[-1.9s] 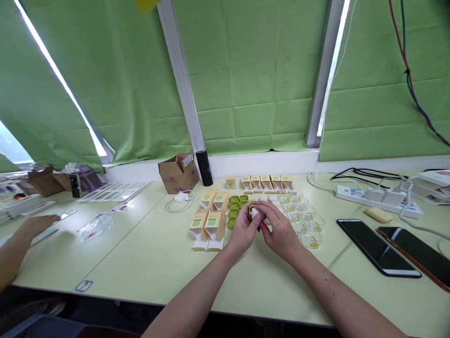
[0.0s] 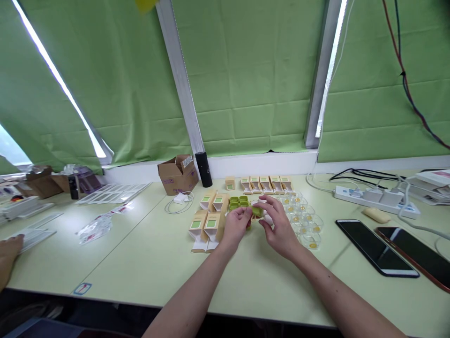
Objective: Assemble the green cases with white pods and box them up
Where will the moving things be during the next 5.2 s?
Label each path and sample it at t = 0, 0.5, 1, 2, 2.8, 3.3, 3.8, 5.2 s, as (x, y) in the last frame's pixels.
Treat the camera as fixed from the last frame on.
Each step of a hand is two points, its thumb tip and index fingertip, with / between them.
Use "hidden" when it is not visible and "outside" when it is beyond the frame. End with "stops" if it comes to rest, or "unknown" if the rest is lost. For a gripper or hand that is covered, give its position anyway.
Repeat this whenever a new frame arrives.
green case with white pod: (257, 211) (256, 208) (259, 207) (248, 203) (246, 202) (245, 201) (241, 200) (249, 205)
clear plastic cover with yellow sticker: (313, 242) (313, 242) (313, 242) hidden (314, 243) (284, 216) (268, 207) (260, 216)
left hand: (253, 206)/(253, 218) (249, 204)/(254, 219) (258, 215)/(252, 215) (247, 207)/(249, 199) (244, 205)/(247, 201) (243, 204)/(245, 201) (238, 201)/(240, 200) (251, 212)/(247, 196)
right hand: (263, 219)/(254, 206) (260, 214)/(256, 199) (263, 208)/(258, 200) (283, 195)/(282, 195) (318, 243)/(314, 242) (295, 216)/(292, 215) (274, 201)/(270, 202) (262, 210)/(262, 210)

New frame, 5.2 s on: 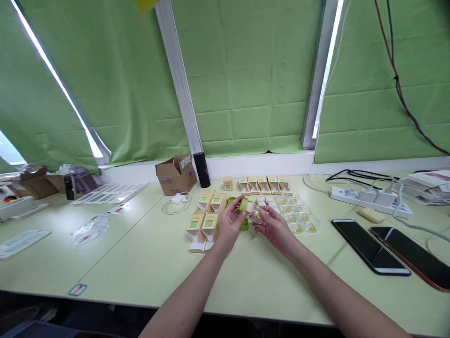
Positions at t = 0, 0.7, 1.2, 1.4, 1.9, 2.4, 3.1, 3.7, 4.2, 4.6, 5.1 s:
green case with white pod: (246, 206) (249, 209) (251, 211) (251, 212) (251, 212) (252, 211) (255, 208) (256, 208) (260, 207) (256, 212) (253, 214)
left hand: (249, 213)/(244, 196) (254, 217)/(251, 201) (254, 220)/(252, 204) (254, 221)/(252, 204) (254, 221)/(253, 206) (252, 216)/(247, 198) (256, 216)/(251, 203) (255, 214)/(251, 203) (249, 210)/(248, 202) (258, 217)/(251, 200) (257, 223)/(252, 205)
right hand: (259, 210)/(260, 210) (260, 210)/(261, 209) (260, 211)/(260, 210) (260, 211)/(260, 211) (260, 211)/(259, 210) (260, 212)/(261, 209) (259, 214)/(261, 202) (258, 213)/(259, 202) (269, 206)/(264, 204) (262, 214)/(265, 200) (275, 202)/(271, 200)

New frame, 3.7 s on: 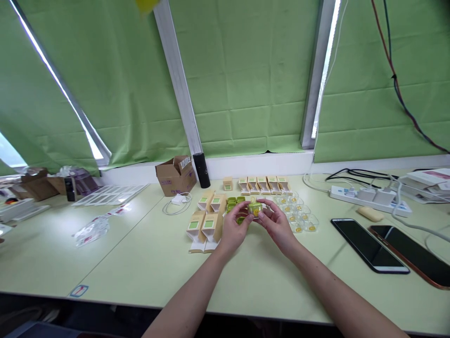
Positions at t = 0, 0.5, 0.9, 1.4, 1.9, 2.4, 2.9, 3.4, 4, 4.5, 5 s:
green case with white pod: (255, 207) (259, 207) (256, 212) (253, 213) (254, 219) (259, 233) stops
clear plastic cover with yellow sticker: (256, 212) (261, 211) (259, 215) (258, 215) (257, 222) (260, 239) stops
left hand: (254, 214)/(251, 203) (248, 210)/(248, 202) (258, 217)/(250, 200) (257, 223)/(252, 205) (258, 228)/(259, 213) (263, 245)/(266, 230) (263, 238)/(264, 223) (240, 224)/(244, 220) (245, 225)/(248, 223) (249, 206)/(250, 205) (250, 198)/(248, 200)
right hand: (258, 213)/(258, 202) (268, 206)/(264, 204) (261, 214)/(265, 200) (275, 202)/(271, 200) (278, 200)/(273, 199) (272, 208)/(278, 198) (280, 208)/(285, 202) (274, 204)/(273, 205) (278, 199)/(275, 201) (276, 200)/(272, 202) (270, 204)/(269, 204)

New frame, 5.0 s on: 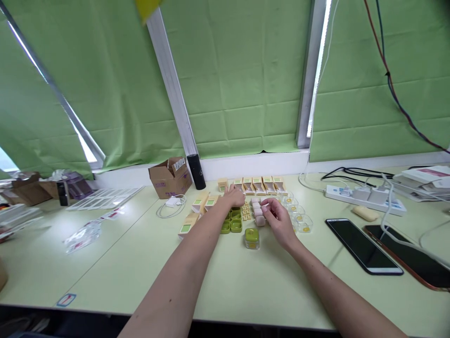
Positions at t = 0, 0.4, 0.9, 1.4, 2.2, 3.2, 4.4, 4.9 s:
small tan carton with green label: (238, 184) (237, 184) (228, 169) (250, 190) (249, 212) (226, 206) (240, 209) (241, 211)
left hand: (245, 199)/(242, 202) (245, 192)/(243, 197) (233, 187)/(234, 178) (242, 243)/(252, 225) (240, 219)/(241, 198) (238, 212)/(229, 200) (236, 208)/(235, 200) (245, 218)/(244, 204)
right hand: (262, 207)/(262, 206) (263, 206)/(262, 206) (265, 203)/(263, 204) (259, 201)/(259, 194) (255, 218)/(254, 203) (256, 216)/(260, 199) (255, 215)/(250, 201) (254, 216)/(250, 201)

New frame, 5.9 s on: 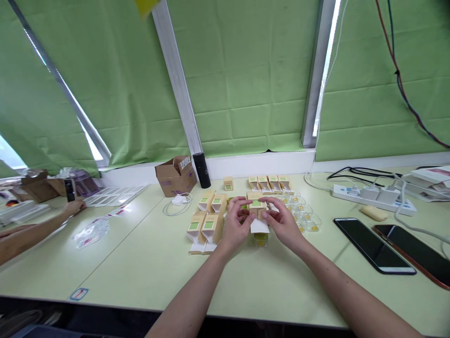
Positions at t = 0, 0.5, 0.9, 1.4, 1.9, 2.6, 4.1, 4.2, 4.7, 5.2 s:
small tan carton with green label: (257, 207) (260, 206) (260, 207) (256, 205) (254, 207) (255, 206) (251, 196) (244, 198) (239, 197) (240, 226)
left hand: (256, 214)/(253, 204) (255, 218)/(255, 199) (263, 225)/(254, 195) (254, 214)/(250, 199) (252, 213)/(248, 200) (254, 212)/(249, 202) (251, 209)/(243, 198) (250, 207)/(239, 197) (241, 204)/(231, 195) (237, 235)/(235, 218)
right hand: (262, 212)/(260, 201) (263, 210)/(262, 199) (264, 208)/(264, 198) (263, 211)/(260, 200) (262, 215)/(259, 202) (261, 213)/(259, 202) (260, 221)/(261, 196) (257, 226)/(253, 203) (258, 225)/(257, 213) (264, 242)/(257, 231)

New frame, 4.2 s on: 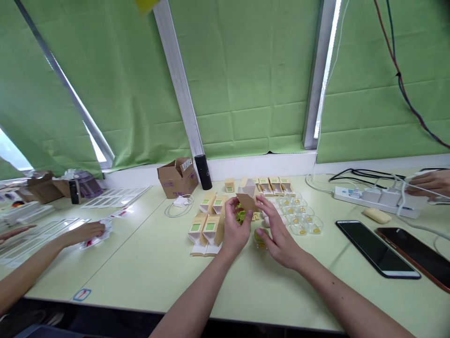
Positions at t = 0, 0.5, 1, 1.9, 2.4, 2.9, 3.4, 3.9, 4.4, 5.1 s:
green case with white pod: (260, 237) (260, 237) (261, 235) (268, 231) (270, 227) (280, 207) (268, 213) (269, 216) (263, 225) (260, 233)
clear plastic cover with yellow sticker: (261, 243) (261, 243) (262, 242) (268, 238) (271, 231) (280, 212) (268, 219) (266, 222) (261, 230) (259, 237)
small tan carton with green label: (246, 200) (241, 199) (242, 228) (252, 236) (255, 235) (260, 234) (266, 239) (259, 240) (260, 242) (261, 244)
left hand: (251, 209)/(240, 198) (243, 206)/(233, 197) (239, 237)/(237, 219) (243, 237)/(247, 235) (246, 221)/(250, 216) (248, 223)/(256, 211) (248, 231)/(258, 211) (243, 232)/(254, 210) stops
right hand: (259, 228)/(255, 205) (260, 227)/(258, 215) (266, 244)/(259, 233) (270, 240)/(264, 226) (271, 235)/(265, 222) (282, 209)/(284, 198) (274, 217)/(273, 205) (270, 220)/(272, 207) (266, 232)/(263, 221) (264, 230)/(262, 231)

